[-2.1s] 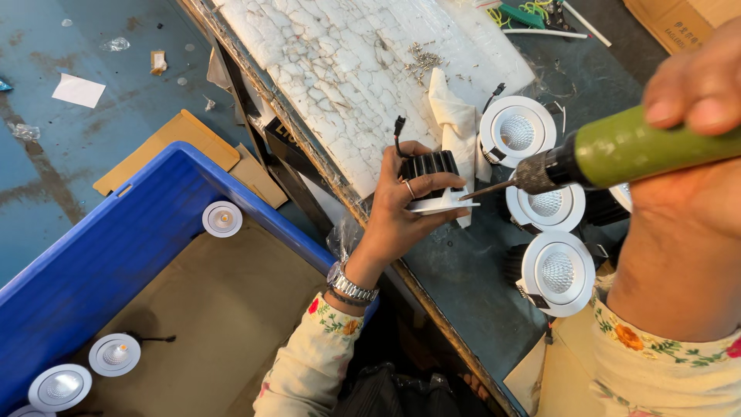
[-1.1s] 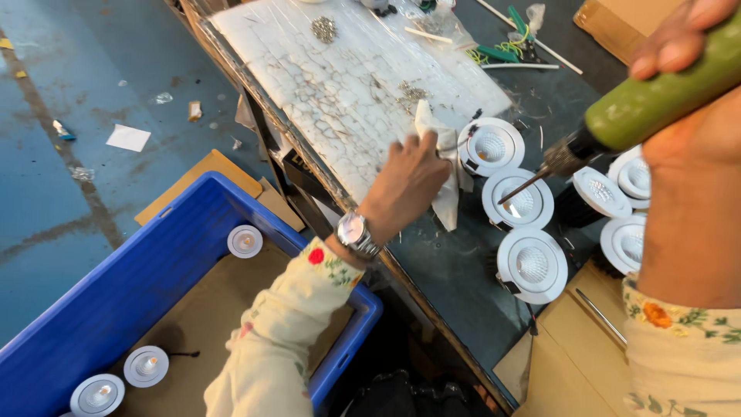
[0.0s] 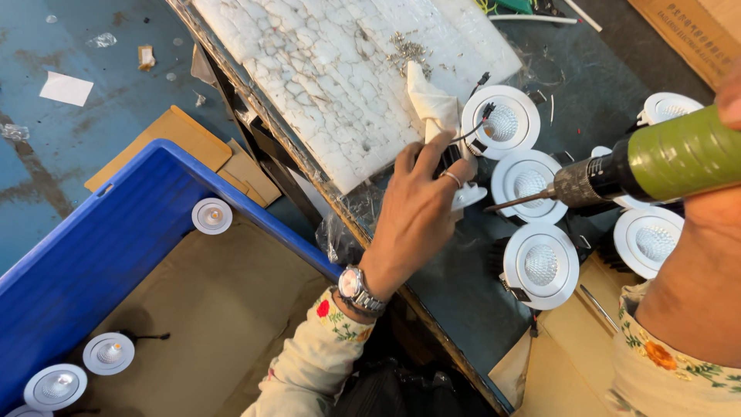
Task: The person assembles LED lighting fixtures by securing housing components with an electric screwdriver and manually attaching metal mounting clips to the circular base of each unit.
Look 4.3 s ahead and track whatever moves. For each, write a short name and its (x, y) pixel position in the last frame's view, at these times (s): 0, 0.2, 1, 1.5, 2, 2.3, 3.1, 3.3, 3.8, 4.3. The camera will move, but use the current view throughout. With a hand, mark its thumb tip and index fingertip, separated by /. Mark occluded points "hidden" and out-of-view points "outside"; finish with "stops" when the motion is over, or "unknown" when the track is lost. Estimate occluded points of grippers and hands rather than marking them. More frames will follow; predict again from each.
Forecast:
green electric screwdriver: (669, 159) (639, 155) (641, 166) (640, 181) (697, 146) (705, 169) outside hidden hidden hidden
white LED downlight with black heatsink: (460, 180) (467, 195) (465, 180) (463, 182) (465, 185) (461, 183) (494, 245) (573, 332) outside outside
left hand: (454, 209)/(468, 175) (481, 214)/(487, 194) (486, 211)/(485, 185) (486, 211)/(487, 184) (482, 215)/(483, 189) (482, 215)/(481, 189) (450, 187)/(492, 188) (549, 255)/(583, 263) (712, 408)/outside outside
right hand: outside outside/(736, 125) outside/(737, 163) outside outside outside outside (723, 317)/(681, 243) outside outside

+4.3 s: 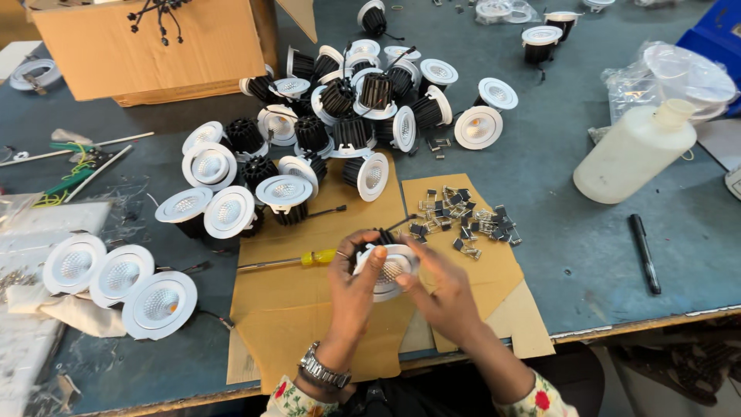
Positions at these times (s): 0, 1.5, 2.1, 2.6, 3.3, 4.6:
white LED downlight with black heatsink: (386, 269) (354, 290) (360, 296) (356, 301) (360, 306) (361, 309)
metal spring clip with black tab: hidden (384, 231) (384, 231) (384, 231) (377, 238) (409, 329)
left hand: (383, 253)/(378, 241) (367, 308)/(349, 262) (372, 312)/(353, 268) (366, 306)/(353, 284) (361, 322)/(356, 313) (407, 334)/(397, 343)
right hand: (405, 271)/(408, 237) (468, 197)/(468, 192) (448, 227)/(442, 217) (458, 219)/(451, 216) (385, 243)/(369, 230) (413, 328)/(403, 314)

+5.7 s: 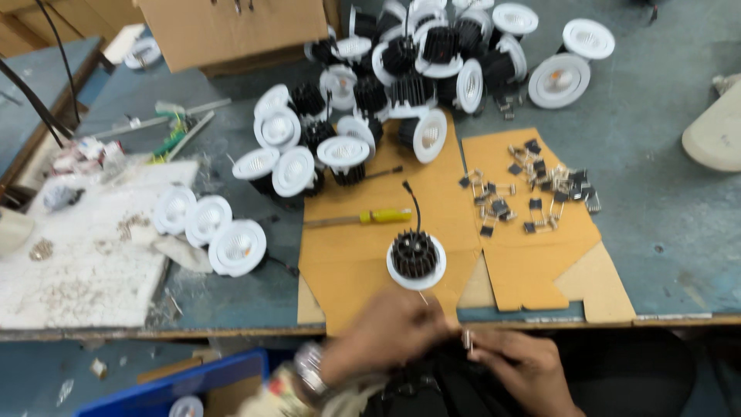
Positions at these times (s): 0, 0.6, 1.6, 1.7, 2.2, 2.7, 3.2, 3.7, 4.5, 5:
white LED downlight with black heatsink: (416, 258) (441, 280) (458, 289) (457, 289) (443, 286) (443, 286) (450, 293) (443, 302) (426, 303) (435, 312)
yellow-handled screwdriver: (367, 217) (367, 217) (367, 217) (367, 217) (367, 217) (367, 217) (367, 217) (367, 217) (378, 238) (413, 260)
metal spring clip with black tab: (467, 342) (483, 325) (484, 329) (484, 331) (481, 326) (478, 321) (475, 315) (456, 321) (424, 332) hidden
left hand: (449, 319)/(433, 318) (434, 287)/(446, 267) (486, 330)/(482, 301) (487, 329)/(481, 302) (482, 317)/(475, 302) (474, 317)/(478, 297) (472, 318)/(470, 300) (456, 289)/(457, 270) (357, 228)/(393, 230) (426, 275)/(425, 257)
right hand: (475, 352)/(474, 332) (485, 333)/(475, 323) (483, 343)/(473, 338) (481, 345)/(469, 340) (479, 348)/(467, 346) (480, 338)/(482, 333) (482, 330)/(490, 327) (453, 320)/(466, 319) (427, 337)/(441, 335) (430, 346)/(439, 339)

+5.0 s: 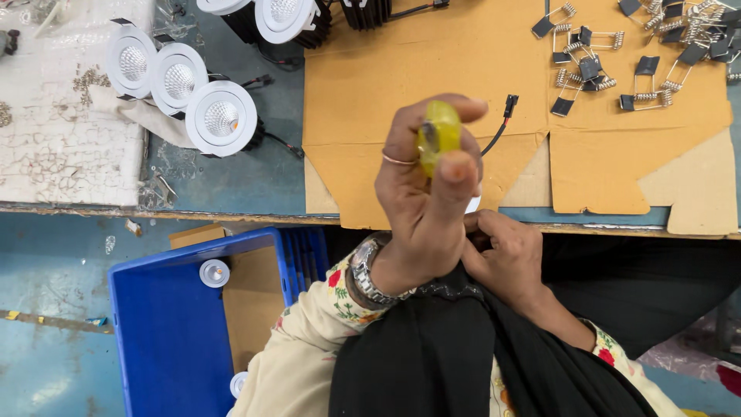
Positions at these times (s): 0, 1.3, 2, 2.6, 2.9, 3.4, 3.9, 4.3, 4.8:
white LED downlight with black heatsink: (465, 195) (472, 194) (443, 187) (441, 138) (457, 171) (428, 158) (428, 158) (473, 161) (474, 175)
yellow-handled screwdriver: (440, 141) (434, 127) (378, 114) (364, 99) stops
metal spring clip with black tab: (564, 98) (564, 98) (564, 98) (564, 98) (557, 83) (562, 154) (557, 174) (572, 197) (497, 237)
left hand: (461, 163)/(462, 128) (473, 126)/(465, 131) (453, 109)/(427, 79) (431, 166)/(461, 116) (452, 188)/(503, 141) (572, 156)/(535, 146) (572, 151)/(539, 163) (492, 189)/(490, 140) (488, 235)/(503, 188)
right hand: (454, 232)/(466, 225) (477, 216)/(481, 219) (462, 220)/(473, 218) (556, 153)/(560, 155) (548, 96)/(570, 98) (568, 149)/(573, 142) (552, 180)/(567, 162) (564, 209)/(566, 192) (503, 243)/(495, 236)

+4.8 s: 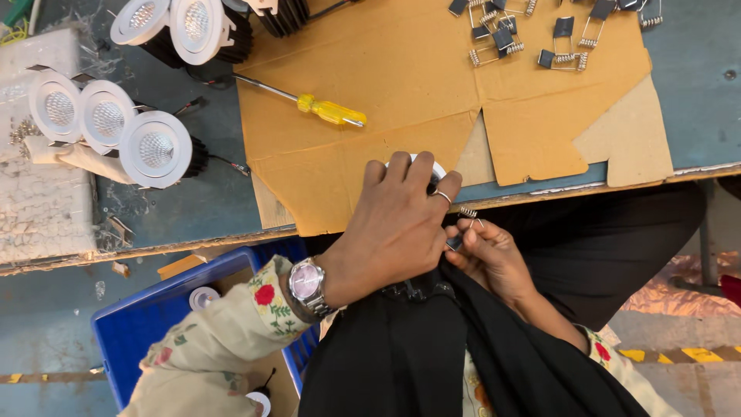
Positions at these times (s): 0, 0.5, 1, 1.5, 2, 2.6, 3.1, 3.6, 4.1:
white LED downlight with black heatsink: (419, 174) (416, 173) (417, 173) (418, 173) (410, 174) (390, 186) (384, 175) (379, 164) (379, 158)
yellow-handled screwdriver: (308, 103) (308, 103) (308, 103) (308, 103) (308, 103) (190, 49) (337, 188) (422, 227) (429, 196)
metal spring clip with black tab: (462, 227) (456, 213) (447, 214) (435, 214) (420, 215) (390, 234) hidden hidden hidden
left hand: (442, 232)/(449, 183) (460, 222)/(448, 183) (450, 210)/(450, 187) (449, 217)/(454, 190) (384, 149)/(394, 116) (153, 41)/(179, 28) (361, 201)/(351, 168) (468, 247)/(436, 192) (488, 202)/(455, 170)
right hand: (470, 232)/(462, 226) (447, 232)/(447, 233) (452, 235)/(450, 232) (452, 226)/(459, 220) (428, 216)/(441, 211) (403, 223)/(421, 222) (410, 225)/(431, 226) (416, 228)/(426, 214) (415, 229)/(431, 223)

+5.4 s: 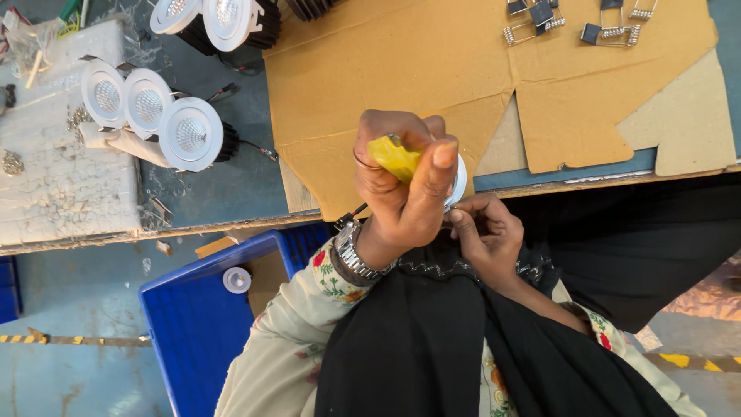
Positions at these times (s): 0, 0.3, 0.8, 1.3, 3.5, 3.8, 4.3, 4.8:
white LED downlight with black heatsink: (452, 180) (431, 181) (401, 182) (402, 199) (114, 81) (100, 69) stops
white LED downlight with black heatsink: (233, 20) (233, 20) (233, 20) (233, 20) (401, 131) (407, 152) stops
yellow-handled screwdriver: (397, 160) (398, 179) (464, 250) (502, 352) hidden (283, 122) (240, 152) (240, 152)
metal spring clip with black tab: hidden hidden hidden hidden hidden hidden (541, 31) (558, 43)
left hand: (449, 147)/(420, 144) (447, 170)/(425, 158) (523, 235)/(502, 211) (603, 321)/(575, 273) (172, 1)/outside (383, 92)/(360, 86) (374, 111)/(351, 60) (457, 84)/(465, 109)
right hand: (454, 211)/(457, 211) (450, 215)/(457, 213) (465, 212)/(473, 191) (439, 204)/(451, 171) (447, 90)/(438, 75) (526, 72)/(526, 43) (562, 42)/(545, 17) (564, 29)/(561, 27)

